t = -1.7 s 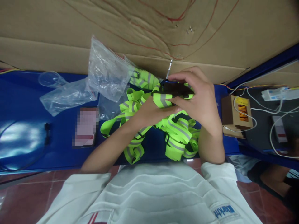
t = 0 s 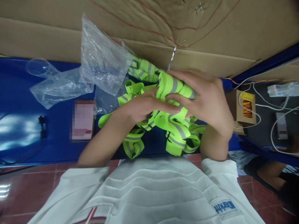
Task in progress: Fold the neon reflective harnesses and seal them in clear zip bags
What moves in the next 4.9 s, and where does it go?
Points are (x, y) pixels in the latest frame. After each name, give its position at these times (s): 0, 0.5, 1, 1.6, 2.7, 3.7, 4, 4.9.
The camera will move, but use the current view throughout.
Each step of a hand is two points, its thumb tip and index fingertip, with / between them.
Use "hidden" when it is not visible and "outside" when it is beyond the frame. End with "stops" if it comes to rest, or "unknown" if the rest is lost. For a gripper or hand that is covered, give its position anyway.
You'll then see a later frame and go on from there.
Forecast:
neon reflective harness: (174, 93) (194, 78) (197, 89) (170, 94) (168, 97) (173, 88) (166, 89) (149, 139)
left hand: (181, 110)/(185, 102) (193, 119)/(190, 101) (184, 122)/(181, 113) (181, 113)/(181, 99) unknown
right hand: (170, 94)/(164, 73) (184, 92)/(186, 44) (220, 69)/(198, 86) (160, 106)/(163, 76) (162, 115)/(159, 84) (186, 59)/(183, 62) (200, 79)/(183, 45) (147, 148)/(144, 120)

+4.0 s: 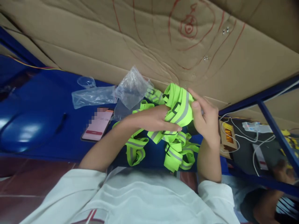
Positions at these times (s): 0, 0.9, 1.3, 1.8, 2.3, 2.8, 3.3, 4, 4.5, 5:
neon reflective harness: (178, 106) (155, 144) (154, 140) (151, 139) (153, 129) (160, 130) (155, 134) (157, 135) (159, 137) (155, 134)
left hand: (181, 131)/(176, 131) (154, 168)/(159, 156) (151, 161)/(159, 150) (147, 158)/(157, 150) (144, 160)/(147, 154) (155, 145)/(154, 113) (161, 146)/(161, 131) (158, 148)/(153, 120) (159, 148)/(167, 131) (156, 140)/(159, 126)
right hand: (193, 103)/(187, 91) (151, 153)/(154, 128) (153, 155)/(154, 128) (165, 139)/(153, 127) (167, 131)/(165, 122) (170, 131)/(162, 125) (167, 138)/(159, 126) (159, 147)/(155, 132) (161, 131)/(166, 141) (155, 143)/(158, 124)

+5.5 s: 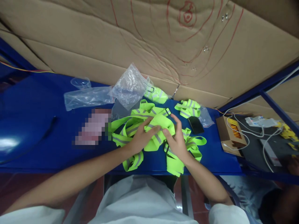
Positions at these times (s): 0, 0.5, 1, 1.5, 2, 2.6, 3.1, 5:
neon reflective harness: (159, 129) (164, 128) (169, 121) (189, 122) (179, 131) (189, 131) (189, 143) (188, 129)
clear zip bag: (130, 86) (130, 86) (137, 83) (158, 111) (159, 127) (149, 121) (151, 125) hidden
left hand: (160, 125)/(158, 121) (165, 126)/(163, 117) (148, 95)/(133, 72) (155, 123)/(169, 105) (162, 145)/(172, 114) (167, 138)/(174, 119) (170, 146)/(187, 131) unknown
right hand: (164, 130)/(170, 116) (164, 131)/(168, 116) (171, 124)/(175, 111) (193, 121)/(192, 108) (181, 128)/(177, 118) (190, 127)/(185, 123) (183, 136)/(176, 130) (192, 122)/(186, 112)

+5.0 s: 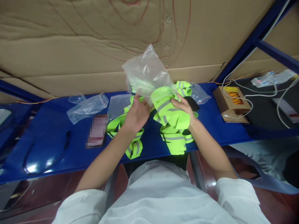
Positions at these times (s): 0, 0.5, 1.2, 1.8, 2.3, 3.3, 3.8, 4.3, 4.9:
neon reflective harness: (169, 108) (159, 108) (157, 105) (149, 102) (148, 97) (144, 117) (144, 125) stops
clear zip bag: hidden (133, 79) (140, 86) (141, 94) (148, 96) (144, 114) (144, 122) stops
right hand: (168, 100)/(165, 93) (159, 104)/(163, 102) (162, 103)/(171, 98) (159, 105)/(168, 107) (156, 115)/(151, 101) (160, 109)/(163, 109) (157, 106)/(158, 108) (157, 108)/(159, 111) (158, 110)/(159, 110)

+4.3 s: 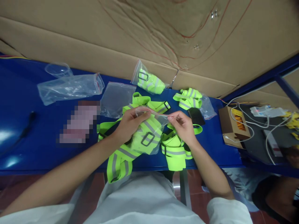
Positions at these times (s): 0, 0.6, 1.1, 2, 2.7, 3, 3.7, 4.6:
neon reflective harness: (147, 135) (148, 135) (152, 135) (151, 139) (152, 141) stops
clear zip bag: (149, 131) (150, 131) (153, 131) (152, 135) (152, 137) (152, 138) stops
left hand: (154, 113)/(152, 113) (151, 112)/(151, 113) (150, 109)/(156, 112) (153, 114)/(159, 116) (157, 117)/(162, 121) (159, 118)/(163, 124) (156, 117)/(153, 120) (159, 123)/(159, 123)
right hand: (169, 117)/(169, 119) (169, 118)/(168, 118) (171, 119)/(172, 121) (168, 122)/(168, 122) (166, 124)/(169, 124) (166, 124)/(167, 124) (165, 124)/(165, 123) (163, 126)/(162, 125)

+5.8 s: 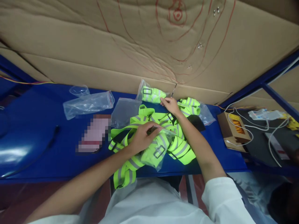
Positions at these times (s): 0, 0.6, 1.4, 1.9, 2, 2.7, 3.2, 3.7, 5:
neon reflective harness: (156, 148) (155, 146) (156, 145) (156, 145) (155, 146) (156, 142) (155, 142) (154, 142) (156, 145)
clear zip bag: (158, 146) (156, 144) (157, 144) (157, 143) (156, 145) (157, 139) (156, 139) (155, 140) (156, 142)
left hand: (162, 129)/(162, 130) (159, 125)/(158, 127) (158, 125)/(157, 126) (158, 125)/(156, 126) (158, 125)/(157, 127) (155, 121)/(156, 122) (153, 119)/(156, 122) (152, 119)/(154, 122) (155, 121)/(162, 124)
right hand: (160, 98)/(160, 105) (160, 95)/(161, 103) (161, 90)/(162, 101) (161, 90)/(162, 101) (160, 92)/(161, 102) (164, 126)/(162, 125) (166, 125)/(165, 125) stops

